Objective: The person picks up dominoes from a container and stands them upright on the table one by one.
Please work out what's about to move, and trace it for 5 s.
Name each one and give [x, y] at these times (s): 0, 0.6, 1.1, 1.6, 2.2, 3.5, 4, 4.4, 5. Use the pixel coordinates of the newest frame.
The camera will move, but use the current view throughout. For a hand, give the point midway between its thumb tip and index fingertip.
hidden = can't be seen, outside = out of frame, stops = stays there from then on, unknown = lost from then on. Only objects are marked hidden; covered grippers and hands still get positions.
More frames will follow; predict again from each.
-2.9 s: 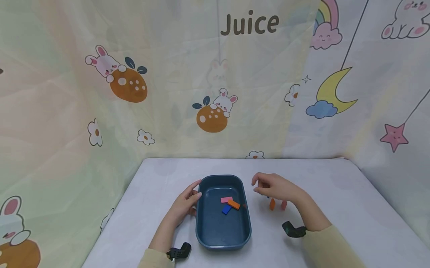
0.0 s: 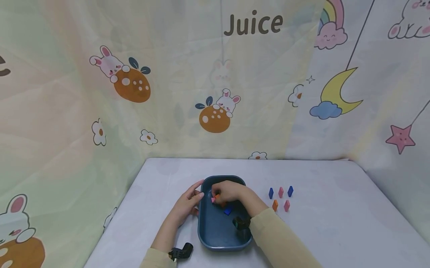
pink domino: [214, 199] [212, 190] [233, 184] [273, 190] [296, 200] [295, 203] stops
right hand: [215, 202] [214, 192] [234, 185] [276, 193] [300, 201] [301, 203] [294, 193] [252, 186] [221, 192]

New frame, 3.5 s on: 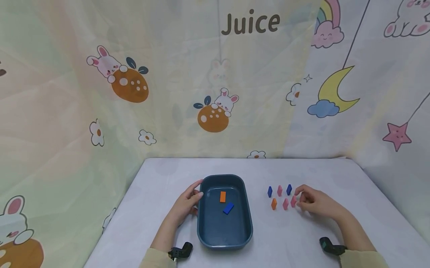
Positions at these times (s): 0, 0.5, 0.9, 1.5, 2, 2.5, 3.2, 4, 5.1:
orange domino: [223, 197] [223, 197] [223, 197] [223, 197] [222, 199] [219, 196] [217, 197] [226, 183] [299, 184]
right hand: [299, 201] [292, 191] [250, 185] [220, 191] [216, 200] [219, 200] [218, 200] [229, 187] [303, 185]

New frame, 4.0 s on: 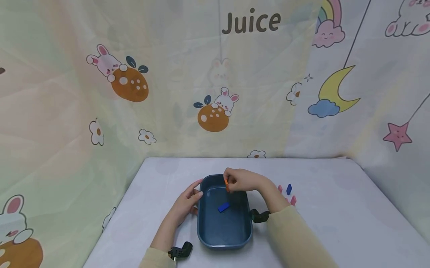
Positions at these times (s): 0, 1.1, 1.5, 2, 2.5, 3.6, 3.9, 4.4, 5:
orange domino: [226, 183] [299, 184] [298, 190] stops
right hand: [229, 186] [303, 184] [303, 190] [301, 191] [302, 191] [292, 181] [269, 181] [229, 193] [218, 209]

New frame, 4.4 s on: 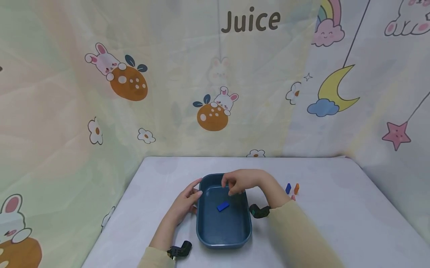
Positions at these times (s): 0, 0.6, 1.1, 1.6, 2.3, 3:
blue domino: [223, 206] [220, 206] [216, 198] [214, 193] [242, 180] [290, 185]
right hand: [228, 193] [217, 208] [216, 203] [216, 196] [244, 181] [292, 186]

